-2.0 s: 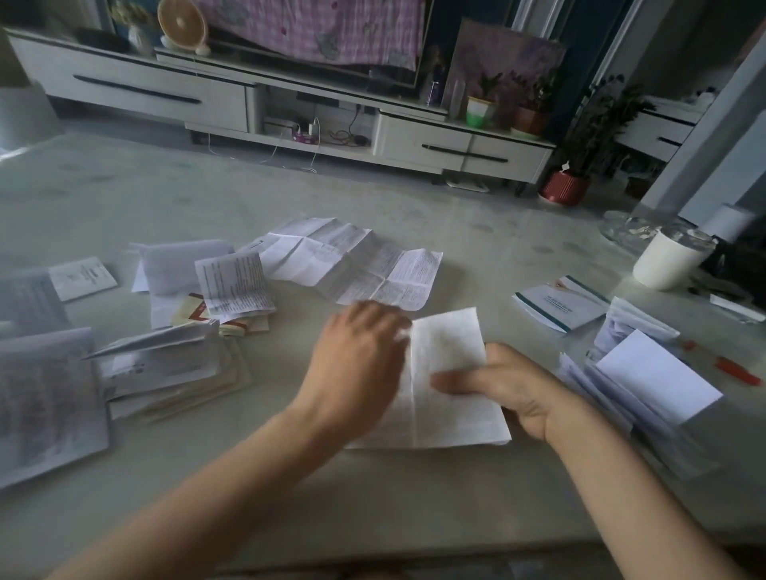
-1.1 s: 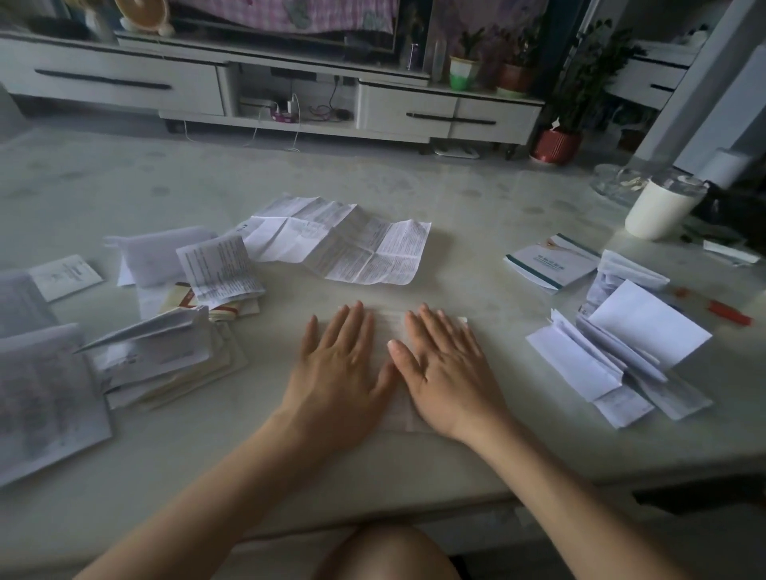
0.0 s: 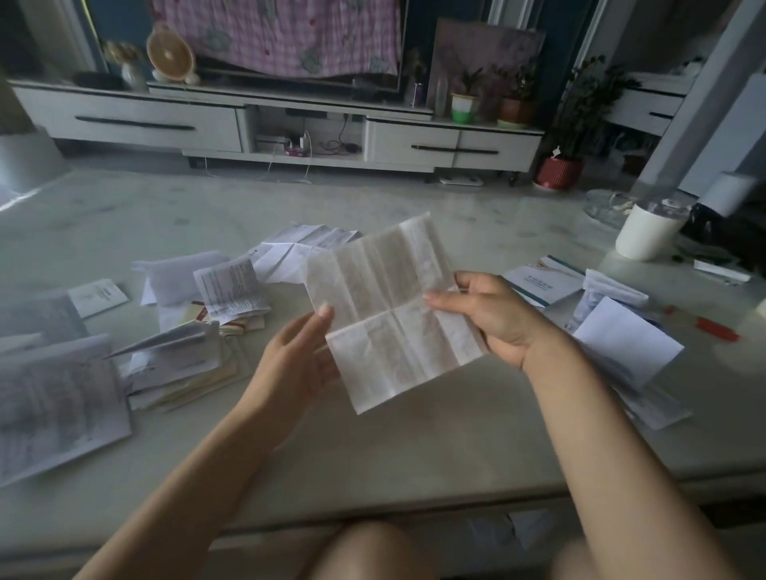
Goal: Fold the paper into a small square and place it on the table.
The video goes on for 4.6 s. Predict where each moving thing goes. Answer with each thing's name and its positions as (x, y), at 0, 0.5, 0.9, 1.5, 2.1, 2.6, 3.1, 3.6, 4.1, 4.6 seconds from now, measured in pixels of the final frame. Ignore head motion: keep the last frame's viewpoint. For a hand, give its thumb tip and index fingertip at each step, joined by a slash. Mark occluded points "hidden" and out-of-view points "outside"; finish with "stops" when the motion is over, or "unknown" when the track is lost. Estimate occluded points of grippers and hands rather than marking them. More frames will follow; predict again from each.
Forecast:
thin white creased leaflet: (393, 311) (389, 346) (355, 312) (381, 349) (387, 433) (388, 401) (380, 413) (379, 421) (361, 346) (349, 369)
left hand: (344, 306)/(354, 313) (351, 352)/(364, 353) (329, 325)/(346, 322) (342, 362)/(356, 355) (343, 358)/(375, 356) (363, 373)/(359, 350) (348, 339)/(348, 362) (358, 346)/(353, 365) (352, 335)/(359, 341) (305, 344)/(325, 338)
right hand: (420, 301)/(415, 294) (422, 341)/(407, 334) (380, 322)/(370, 314) (434, 369)/(413, 345) (377, 415)/(372, 405) (370, 367)/(368, 380) (356, 382)/(357, 399) (457, 335)/(442, 344) (369, 347)/(367, 337) (377, 348)/(363, 343)

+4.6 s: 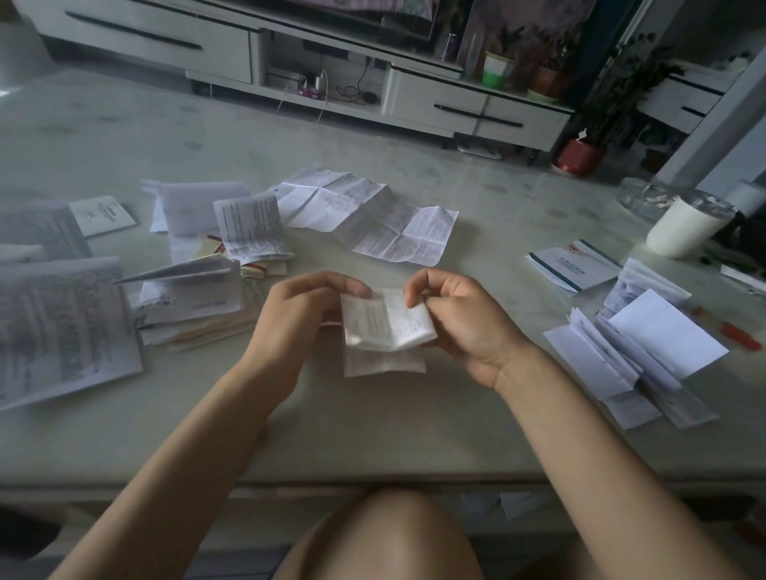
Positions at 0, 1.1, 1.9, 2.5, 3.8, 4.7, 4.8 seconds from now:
thin white creased leaflet: (385, 331) (381, 343) (381, 349) (382, 294) hidden (522, 271) (522, 271)
large creased printed leaflet: (365, 216) (365, 216) (365, 216) (365, 216) (373, 206) (438, 196) (413, 197)
left hand: (338, 298)/(365, 294) (390, 299)/(387, 312) (371, 278)/(364, 308) (362, 267)/(367, 276) (415, 246)/(414, 210) (387, 217)/(386, 176) (380, 189)/(375, 155)
right hand: (414, 313)/(407, 305) (403, 324)/(408, 317) (370, 306)/(398, 311) (401, 312)/(407, 305) (511, 232)/(501, 203) (425, 185)/(406, 190) (423, 200)/(420, 196)

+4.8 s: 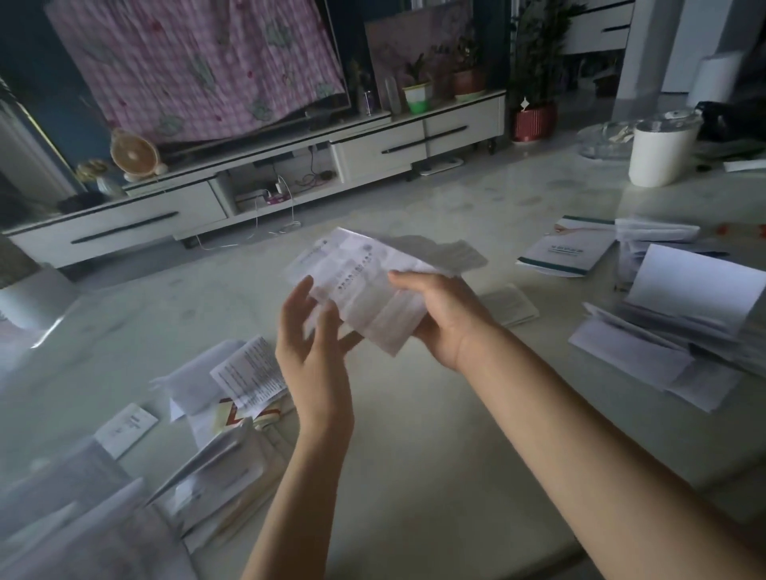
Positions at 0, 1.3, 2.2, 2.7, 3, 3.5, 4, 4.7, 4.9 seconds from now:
large creased printed leaflet: (371, 281) (413, 327) (398, 320) (444, 400) (453, 420) (378, 367) (451, 371) (459, 294) (443, 322)
left hand: (332, 301)/(314, 273) (344, 300)/(379, 306) (353, 318)/(362, 321) (315, 288)/(363, 313) (426, 312)/(423, 309) (352, 242)/(346, 268) (451, 241)/(428, 268) (409, 306)/(406, 253) (395, 300)/(397, 291)
right hand: (380, 281)/(379, 274) (425, 309)/(431, 280) (416, 303)/(420, 300) (437, 342)/(438, 346) (428, 348)/(435, 358) (490, 353)/(495, 366) (474, 306)/(453, 293) (479, 274)/(472, 240) (472, 299)/(473, 285)

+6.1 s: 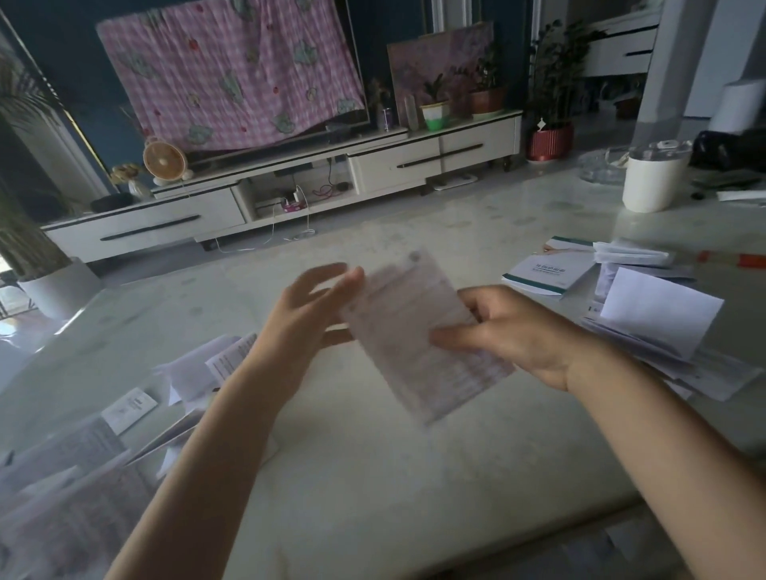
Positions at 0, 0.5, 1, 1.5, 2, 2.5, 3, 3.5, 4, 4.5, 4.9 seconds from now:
thin white creased leaflet: (467, 317) (467, 317) (467, 317) (467, 317) (445, 318) (352, 334) (346, 340) (345, 346) (338, 384) (324, 372) hidden
large creased printed leaflet: (421, 337) (417, 344) (395, 350) (332, 371) (344, 364) (363, 385) (356, 389) (359, 393) hidden hidden hidden
small curled printed leaflet: (232, 359) (232, 359) (232, 359) (232, 359) (232, 359) (232, 359) (232, 359) (232, 359) (232, 359) (269, 281) (312, 364)
left hand: (377, 271)/(365, 272) (365, 326)/(386, 319) (381, 339)/(390, 338) (328, 351)/(341, 341) (339, 354)/(347, 345) (347, 349)/(361, 336) (346, 342)/(356, 331) (311, 335)/(344, 335) (331, 361)/(328, 350) (314, 367)/(318, 348) (303, 338)/(334, 339)
right hand: (427, 340)/(420, 328) (448, 325)/(430, 326) (407, 348)/(407, 331) (396, 345)/(400, 350) (408, 349)/(421, 321) (363, 325)/(370, 309) (356, 317)/(364, 306) (354, 324)/(355, 333) (262, 339)/(253, 298) (291, 281)/(281, 277) (319, 347)/(309, 326)

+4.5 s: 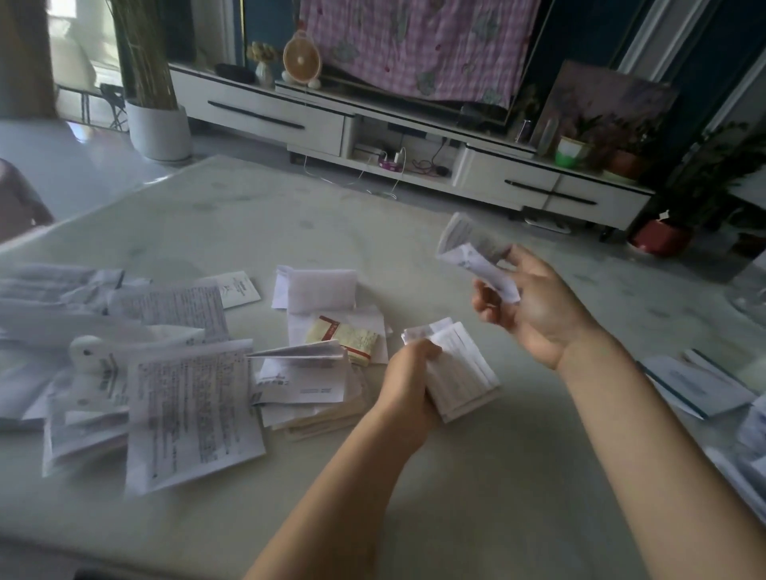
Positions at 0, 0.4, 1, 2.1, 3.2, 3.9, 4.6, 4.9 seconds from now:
small curled printed leaflet: (476, 255) (455, 355) hidden hidden hidden hidden hidden hidden
folded white leaflet with logo: (299, 367) (299, 367) (381, 336) (305, 370) (168, 492) hidden hidden hidden
wide leaflet with dense text: (194, 414) (194, 414) (194, 414) (194, 414) (199, 408) (141, 524) (200, 544) (225, 519)
plain white folded paper: hidden hidden hidden hidden hidden (334, 464) (334, 464) (340, 440)
left hand: (442, 354)/(458, 340) (451, 322)/(471, 338) (363, 311)/(369, 365) (217, 372)/(301, 384) (86, 534)/(94, 494) (124, 537)/(162, 487) (151, 524)/(183, 501) (181, 499)/(208, 477)
right hand: (478, 262)/(473, 254) (459, 339)/(455, 312) (416, 305)/(400, 300) (360, 389)/(343, 374) (224, 380)/(236, 371) outside/(121, 544) (331, 426)/(336, 347) (370, 408)/(348, 375)

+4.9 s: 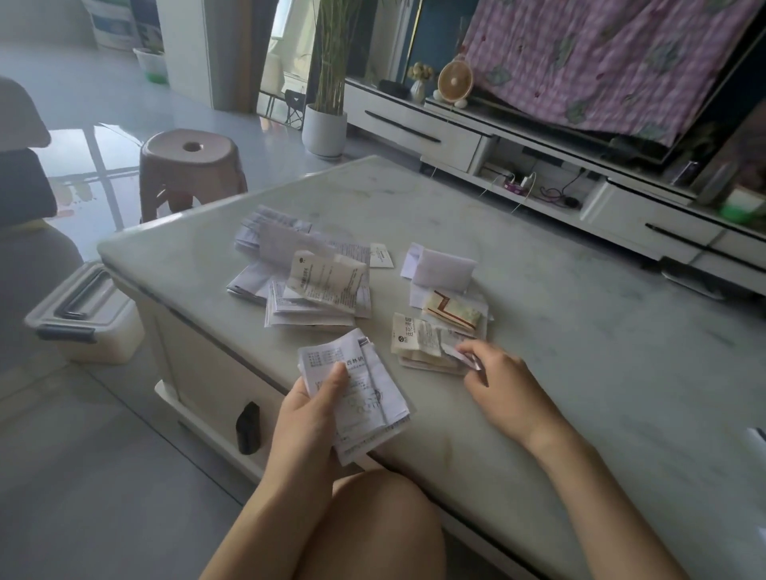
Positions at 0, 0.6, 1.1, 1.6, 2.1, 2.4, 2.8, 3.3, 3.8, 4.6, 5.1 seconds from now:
plain white folded paper: (461, 349) (404, 359) (402, 356) (387, 339) (383, 349) (391, 355) (396, 354) (432, 311) hidden hidden hidden
cream medicine leaflet: (421, 342) (421, 342) (421, 342) (421, 342) (421, 346) (418, 352) (438, 373) (439, 340) (437, 325) (479, 390) (477, 387)
left hand: (346, 362)/(360, 358) (381, 335)/(393, 334) (402, 339)/(402, 319) (372, 330)/(358, 316) (356, 334)/(357, 321) (361, 339)/(362, 326) (366, 334)/(363, 323) (391, 315)/(401, 315) (432, 334)/(427, 321) (412, 339)/(421, 325) (470, 394)/(487, 349)
right hand: (467, 366)/(454, 338) (418, 341)/(420, 311) (400, 346)/(400, 321) (436, 324)/(435, 307) (417, 364)/(421, 370) (425, 348)/(430, 332) (425, 376)/(440, 354) (425, 337)/(439, 314) (424, 335)/(447, 302) (480, 373)/(480, 358) (478, 396)/(460, 362)

